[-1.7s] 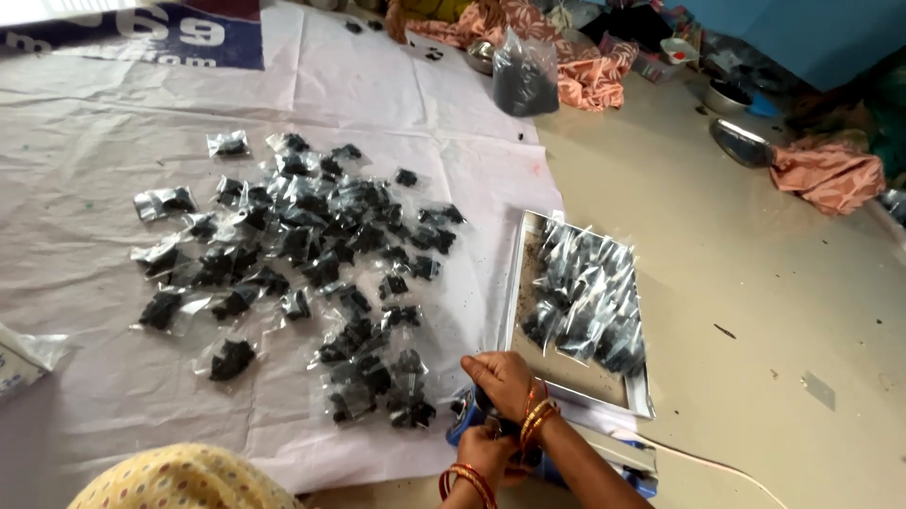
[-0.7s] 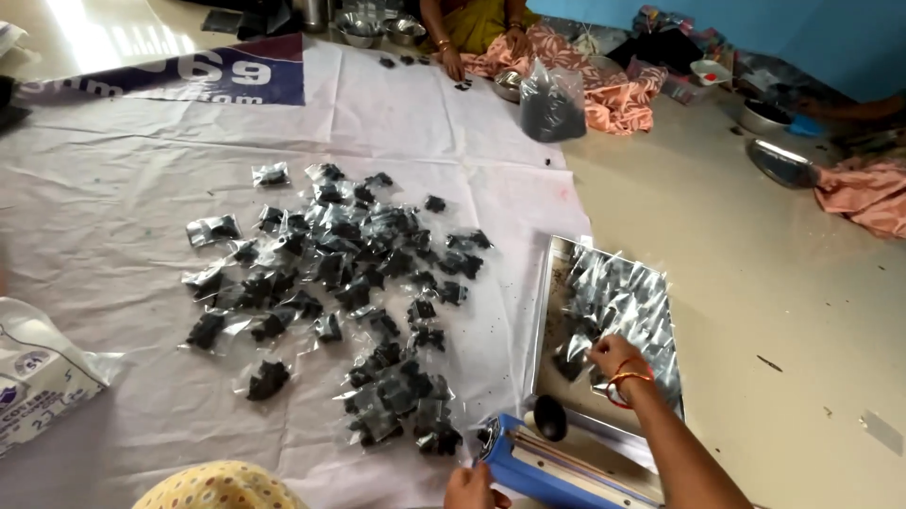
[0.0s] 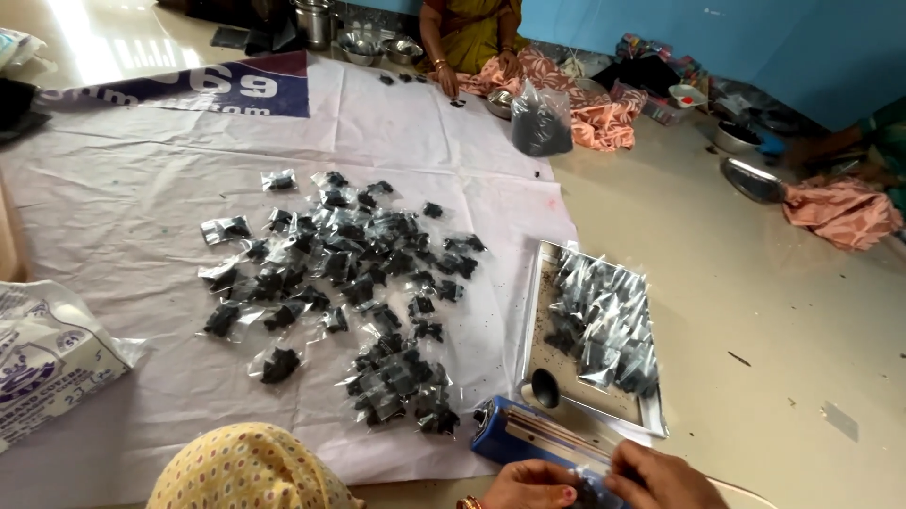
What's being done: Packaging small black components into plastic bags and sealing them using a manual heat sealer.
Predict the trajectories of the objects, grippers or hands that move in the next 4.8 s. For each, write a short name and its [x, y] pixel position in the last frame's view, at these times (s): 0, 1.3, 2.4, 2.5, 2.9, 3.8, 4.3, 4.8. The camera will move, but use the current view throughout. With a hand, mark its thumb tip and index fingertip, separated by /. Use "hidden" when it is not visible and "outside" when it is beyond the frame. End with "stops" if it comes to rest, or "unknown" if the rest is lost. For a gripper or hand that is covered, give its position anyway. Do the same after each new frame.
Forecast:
small clear bag of black components: [592, 488] [534, 456] [529, 460] [532, 457] [471, 402] [464, 379] stops
small clear bag of black components: hidden hidden hidden hidden [592, 346] [571, 469] [565, 481] [531, 463]
left hand: [565, 491]/[571, 479] [537, 445]/[534, 448] [537, 446]/[529, 456] [537, 445]/[531, 452] [465, 406]/[463, 414] [518, 450]/[525, 461] [544, 473]/[547, 472] [534, 454]/[533, 458]
right hand: [607, 484]/[621, 473] [506, 341]/[512, 353] [477, 359]/[494, 382] [482, 357]/[498, 383] [587, 328]/[589, 334] [601, 440]/[603, 430] [578, 470]/[587, 464] [559, 369]/[555, 364]

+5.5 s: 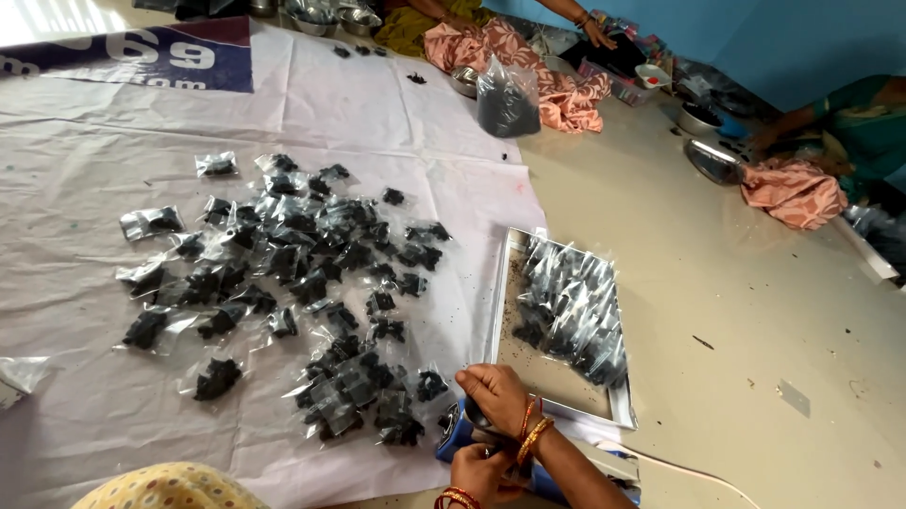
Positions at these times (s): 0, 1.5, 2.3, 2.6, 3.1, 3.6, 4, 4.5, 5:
small clear bag of black components: [498, 455] [411, 425] stops
small clear bag of black components: hidden [610, 362] [606, 411] [546, 474] [517, 467] [520, 482] [520, 477] [522, 471] [521, 466]
left hand: [511, 447]/[514, 451] [403, 417]/[385, 447] [522, 471]/[522, 477] [514, 467]/[515, 462] [499, 457]/[487, 456] [519, 478]/[523, 466] [519, 470]/[527, 461] [514, 466]/[511, 460] [511, 464]/[508, 465]
right hand: [458, 373]/[475, 389] [607, 342]/[614, 336] [635, 417]/[617, 401] [555, 489]/[581, 480] [568, 458]/[572, 445] [532, 477]/[521, 460] [534, 487]/[536, 483] [536, 471]/[543, 444] [580, 417]/[586, 415]

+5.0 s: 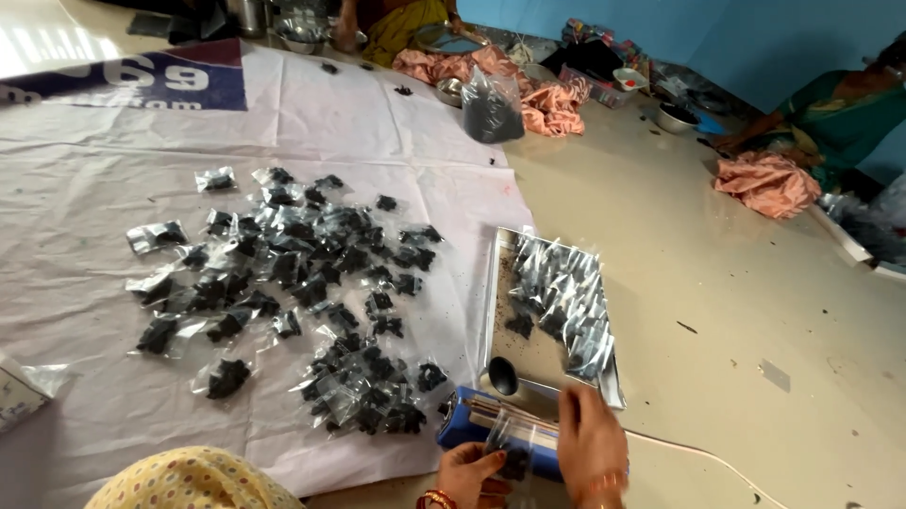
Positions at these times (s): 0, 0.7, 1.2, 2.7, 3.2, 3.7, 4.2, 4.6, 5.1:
small clear bag of black components: [511, 452] [504, 440] [502, 439] [250, 330] stops
small clear bag of black components: hidden hidden hidden [505, 500] [501, 493] [506, 485] [502, 461] [504, 456] [508, 447]
left hand: [502, 452]/[500, 454] [504, 438]/[502, 447] [499, 435]/[504, 449] [505, 486]/[497, 465] [492, 454]/[502, 463] [498, 465]/[499, 470] [485, 443]/[488, 449] [501, 465]/[500, 464] [512, 456]/[510, 457]
right hand: [562, 399]/[568, 397] [448, 347]/[471, 371] [444, 348]/[467, 373] [508, 491]/[518, 478] [506, 492]/[507, 481] [511, 491]/[519, 482] [516, 461]/[518, 462] [518, 456]/[519, 458] [519, 342]/[517, 348]

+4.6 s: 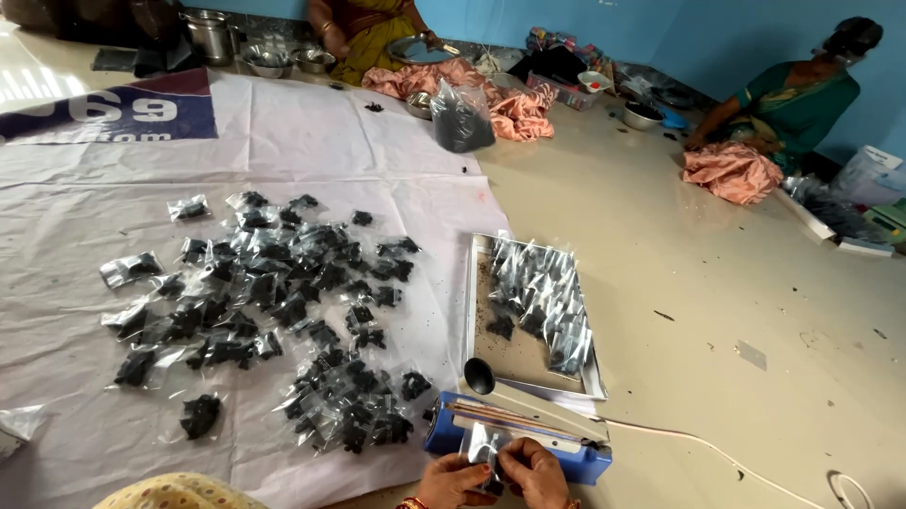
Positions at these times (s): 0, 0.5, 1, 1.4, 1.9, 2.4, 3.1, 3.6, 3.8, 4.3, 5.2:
small clear bag of black components: [486, 455] [490, 446] [481, 444] [477, 439] [466, 423] [323, 331] stops
small clear bag of black components: hidden hidden hidden hidden hidden [575, 356] [534, 465] [515, 458] [502, 466] [490, 450] [483, 439]
left hand: [486, 465]/[486, 464] [496, 455]/[495, 457] [491, 445]/[495, 447] [485, 440]/[492, 444] [462, 419]/[464, 427] [439, 442]/[439, 451] [514, 466]/[521, 458] [504, 461]/[504, 458] [493, 459]/[493, 460] [490, 441]/[493, 447] [476, 431]/[481, 437]
right hand: [502, 455]/[504, 457] [489, 341]/[488, 348] [434, 361]/[457, 382] [426, 365]/[451, 384] [496, 327]/[487, 334] [577, 362]/[587, 356] [542, 459]/[540, 444] [532, 421]/[533, 410] [505, 356]/[508, 360] [432, 357]/[450, 386] [459, 347]/[460, 355]

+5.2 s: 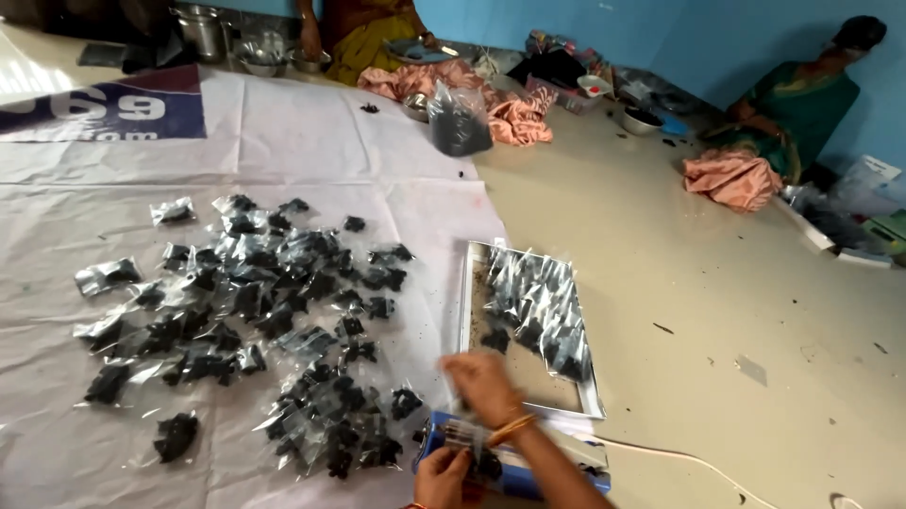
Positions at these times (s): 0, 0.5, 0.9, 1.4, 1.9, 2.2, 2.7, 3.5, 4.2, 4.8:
small clear bag of black components: hidden [573, 359] [608, 377] [524, 497] [491, 484] [488, 465] [484, 457] [480, 454] hidden hidden
small clear bag of black components: hidden hidden hidden hidden hidden [553, 367] [553, 367] [577, 366] [598, 366] [511, 491]
left hand: [467, 444]/[472, 450] [405, 449]/[398, 460] unknown
right hand: [448, 360]/[450, 368] [577, 369]/[585, 335] [618, 369]/[623, 370] [529, 472]/[536, 468] [509, 384]/[516, 385] [433, 357]/[455, 381] [419, 360]/[443, 384] [475, 335]/[479, 353] [595, 372]/[605, 366] [512, 502]/[504, 477]

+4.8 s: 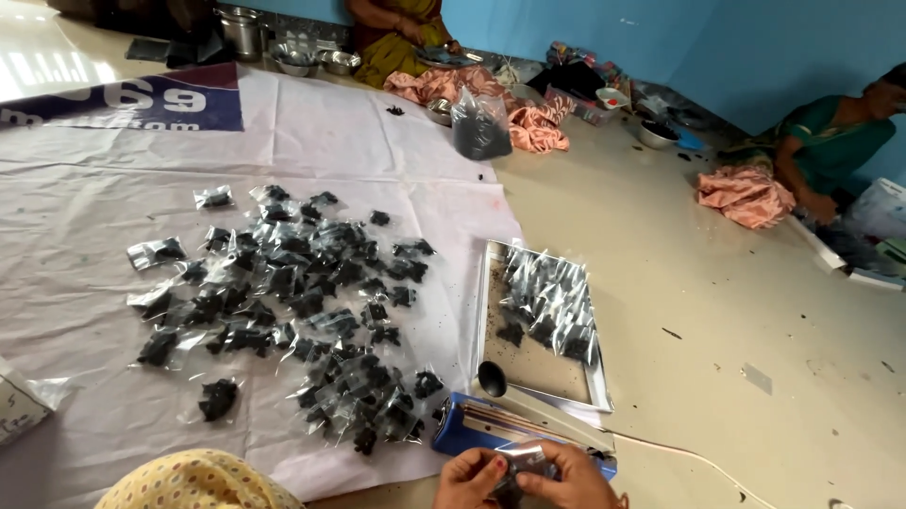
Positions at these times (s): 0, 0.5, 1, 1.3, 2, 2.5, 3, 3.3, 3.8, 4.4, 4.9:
small clear bag of black components: [518, 471] [500, 465] [490, 452] [490, 449] [484, 438] [481, 439] [478, 439] [478, 440] [475, 434] [360, 369] hidden
left hand: [499, 460]/[503, 462] [501, 462]/[499, 455] [492, 444]/[487, 441] [483, 440]/[479, 442] [485, 427]/[481, 433] [491, 430]/[480, 436] [489, 430]/[481, 434] [487, 431]/[485, 433] [469, 436]/[462, 437] [380, 361]/[351, 371] [421, 395]/[415, 395]
right hand: [519, 477]/[512, 455] [524, 462]/[515, 445] [463, 344]/[475, 359] [476, 327]/[495, 350] [447, 345]/[464, 364] [442, 349]/[460, 368] [437, 352]/[457, 370] [437, 356]/[457, 375] [508, 325]/[505, 344] [591, 321]/[593, 327] [572, 313]/[575, 312]

